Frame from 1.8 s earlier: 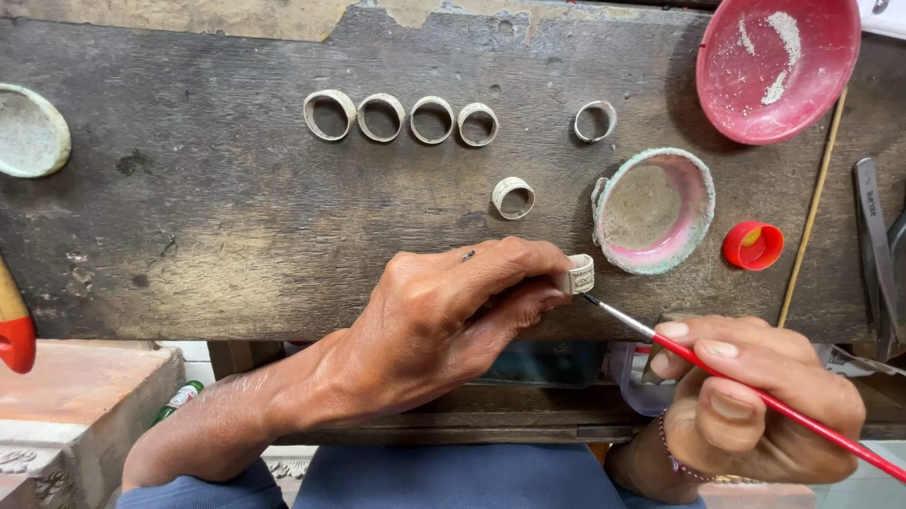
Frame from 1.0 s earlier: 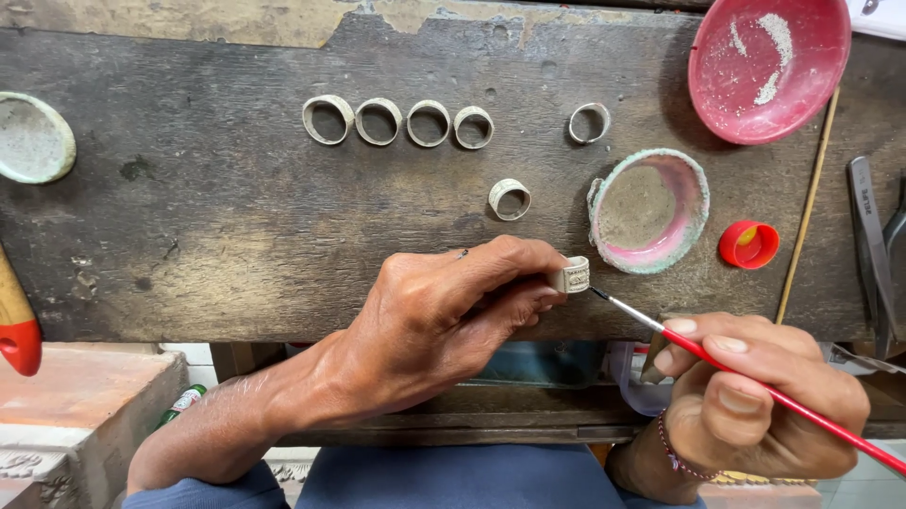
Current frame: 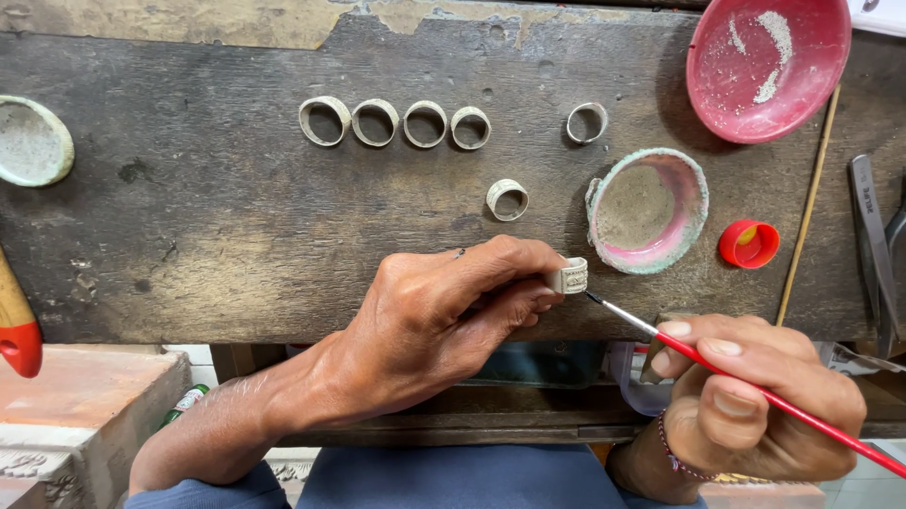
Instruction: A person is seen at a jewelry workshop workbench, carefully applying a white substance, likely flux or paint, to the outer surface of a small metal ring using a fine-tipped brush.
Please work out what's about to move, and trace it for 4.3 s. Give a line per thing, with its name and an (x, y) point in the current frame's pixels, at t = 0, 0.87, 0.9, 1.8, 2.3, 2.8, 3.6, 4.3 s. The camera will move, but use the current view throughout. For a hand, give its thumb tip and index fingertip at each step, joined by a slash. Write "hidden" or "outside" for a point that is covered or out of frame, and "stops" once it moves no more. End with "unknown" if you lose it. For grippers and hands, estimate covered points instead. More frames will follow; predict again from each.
thin red fine-tipped brush: (745, 383) (743, 384) (741, 385) (750, 377) (747, 374) (748, 372) (761, 300) (754, 299)
left hand: (545, 298)/(554, 277) (545, 299)/(553, 276) (545, 298)/(553, 276) (542, 295)/(553, 268) (538, 286)/(556, 270) (533, 284)/(559, 267) (537, 286)/(561, 257) (538, 284)/(562, 257)
right hand: (735, 370)/(727, 359) (731, 369)/(722, 359) (729, 370)/(719, 358) (762, 377)/(755, 360) (769, 383)/(754, 362) (761, 376)/(757, 354) (751, 282)/(741, 271) (740, 280)/(731, 272)

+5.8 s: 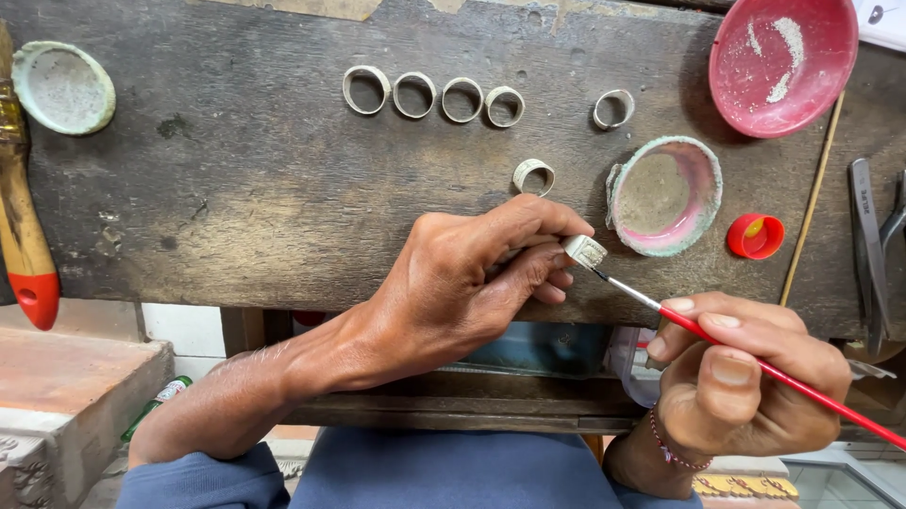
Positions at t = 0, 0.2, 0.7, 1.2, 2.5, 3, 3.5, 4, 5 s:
right hand: (731, 347)/(726, 329) (729, 346)/(725, 328) (732, 344)/(729, 330) (733, 345)/(730, 333) (747, 348)/(747, 341) (748, 348)/(747, 336) (735, 339)/(732, 326) (746, 343)/(739, 331) (756, 342)/(748, 327)

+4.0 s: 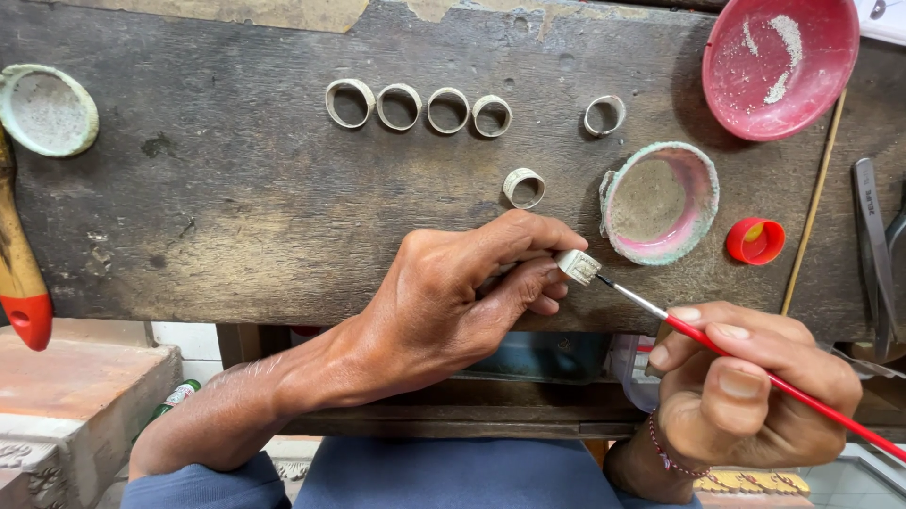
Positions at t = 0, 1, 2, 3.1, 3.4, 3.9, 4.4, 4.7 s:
engraved whitish metal ring: (579, 266) (582, 266) (584, 270) (585, 271) (591, 282) (604, 315) stops
thin red fine-tipped brush: (750, 366) (759, 364) (754, 361) (759, 367) (759, 370) (689, 354) (676, 356) (671, 352)
left hand: (550, 269)/(576, 249) (555, 274)/(577, 250) (550, 272)/(577, 254) (553, 279)/(576, 257) (576, 288)/(595, 275) (596, 323)/(615, 312) (598, 322)/(615, 309) (595, 316)/(613, 307)
right hand: (743, 355)/(736, 341) (753, 354)/(746, 337) (737, 347)/(732, 329) (769, 357)/(760, 348) (732, 349)/(737, 324) (649, 334)/(652, 310) (630, 333)/(638, 313) (625, 328)/(632, 312)

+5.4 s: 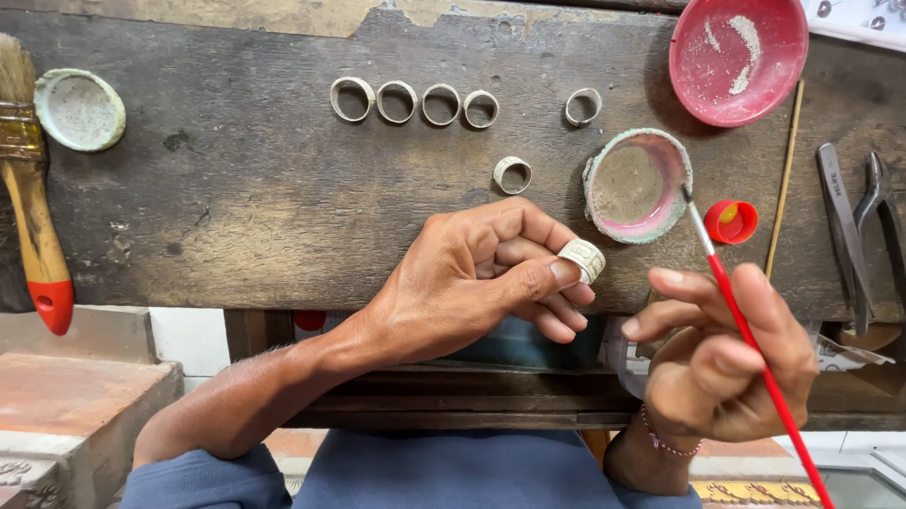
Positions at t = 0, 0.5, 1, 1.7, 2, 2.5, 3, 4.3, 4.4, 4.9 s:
engraved whitish metal ring: (582, 260) (582, 258) (581, 258) (579, 259) (580, 257) (583, 253) (583, 249) (581, 242) stops
thin red fine-tipped brush: (756, 348) (758, 365) (750, 360) (742, 366) (745, 366) (749, 363) (754, 349) (740, 279) (742, 282) (754, 346)
right hand: (752, 347)/(760, 277) (775, 373)/(751, 346) (769, 363)/(753, 341) (744, 370)/(738, 349) (749, 373)/(746, 351) (764, 372)/(755, 352) (773, 347)/(751, 332) (730, 259)/(722, 255) (735, 267)/(725, 261) (757, 333)/(750, 330)

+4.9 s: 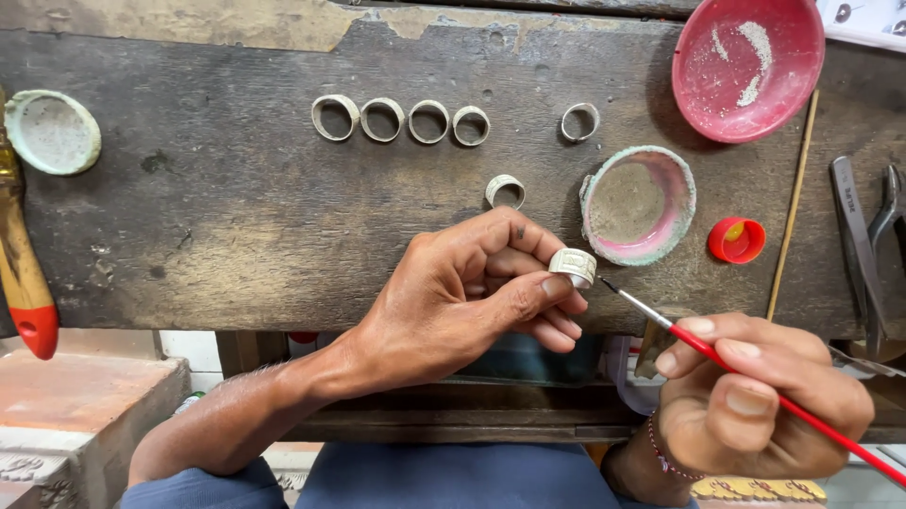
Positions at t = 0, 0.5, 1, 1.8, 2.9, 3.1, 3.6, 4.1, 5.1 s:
engraved whitish metal ring: (573, 267) (574, 268) (575, 267) (575, 270) (570, 271) (562, 277) (548, 285) (555, 280) (556, 278)
thin red fine-tipped brush: (753, 378) (749, 379) (749, 378) (755, 379) (757, 399) (750, 404) (732, 412) (730, 410) (726, 402)
right hand: (757, 366)/(750, 359) (739, 362)/(736, 349) (743, 361)/(739, 352) (772, 372)/(750, 358) (785, 402)/(758, 373) (764, 406)/(748, 377) (741, 428)/(737, 393) (730, 418)/(724, 386) (714, 397)/(709, 372)

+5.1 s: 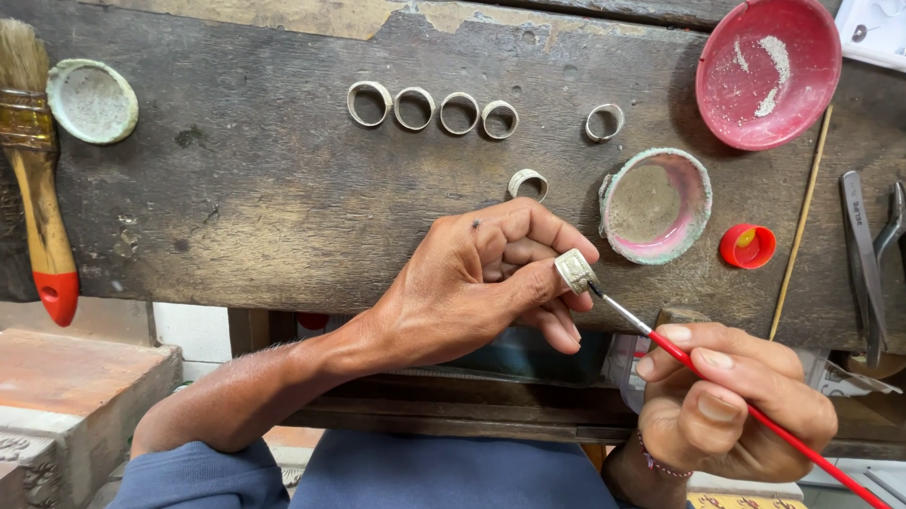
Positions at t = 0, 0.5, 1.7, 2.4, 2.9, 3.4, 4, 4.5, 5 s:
thin red fine-tipped brush: (736, 396) (739, 397) (754, 309) (766, 362) (753, 375) (751, 374) (752, 376) (751, 383) (753, 390)
right hand: (726, 389)/(720, 368) (747, 408)/(738, 382) (743, 288)/(732, 281) (790, 363)/(767, 346) (750, 360)/(741, 351) (748, 363)/(741, 352) (759, 369)/(743, 355) (750, 375)/(740, 361) (769, 392)/(752, 371)

